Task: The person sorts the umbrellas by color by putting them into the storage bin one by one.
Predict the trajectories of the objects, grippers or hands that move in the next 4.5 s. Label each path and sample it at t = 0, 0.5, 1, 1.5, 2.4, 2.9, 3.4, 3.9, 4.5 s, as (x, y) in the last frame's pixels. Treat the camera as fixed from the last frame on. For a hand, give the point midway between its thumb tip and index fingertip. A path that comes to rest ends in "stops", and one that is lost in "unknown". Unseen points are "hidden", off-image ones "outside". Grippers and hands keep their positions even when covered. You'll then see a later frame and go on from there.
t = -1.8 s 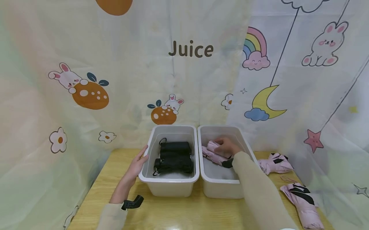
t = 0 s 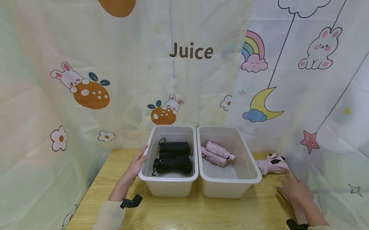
pink umbrella with black lining: (294, 203) (294, 198) (292, 195) (296, 183) (236, 132) (223, 136) (221, 140) (219, 143) (219, 146)
right hand: (283, 181) (296, 196) (293, 200) (298, 179) (236, 130) (223, 135) (221, 140) (220, 143) (221, 145)

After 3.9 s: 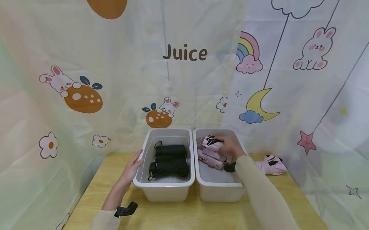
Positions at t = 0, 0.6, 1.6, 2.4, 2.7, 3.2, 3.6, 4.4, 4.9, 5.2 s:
pink umbrella with black lining: (216, 145) (216, 148) (221, 152) stops
loosely folded pink umbrella: (271, 166) (271, 166) (271, 166) (267, 167) (266, 168) (267, 170) (269, 157) (240, 140) (222, 147) (217, 150)
right hand: (217, 145) (218, 147) (256, 142) (265, 168) (262, 168) (263, 167) (267, 155) (236, 137) (218, 143) (213, 147)

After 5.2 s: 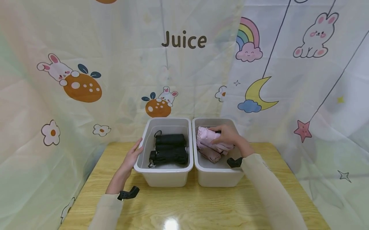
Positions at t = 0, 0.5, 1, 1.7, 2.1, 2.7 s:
loosely folded pink umbrella: (214, 139) (213, 142) (213, 143) (212, 149) (212, 150) hidden
right hand: (211, 136) (209, 139) (210, 141) (210, 147) (210, 147) unknown

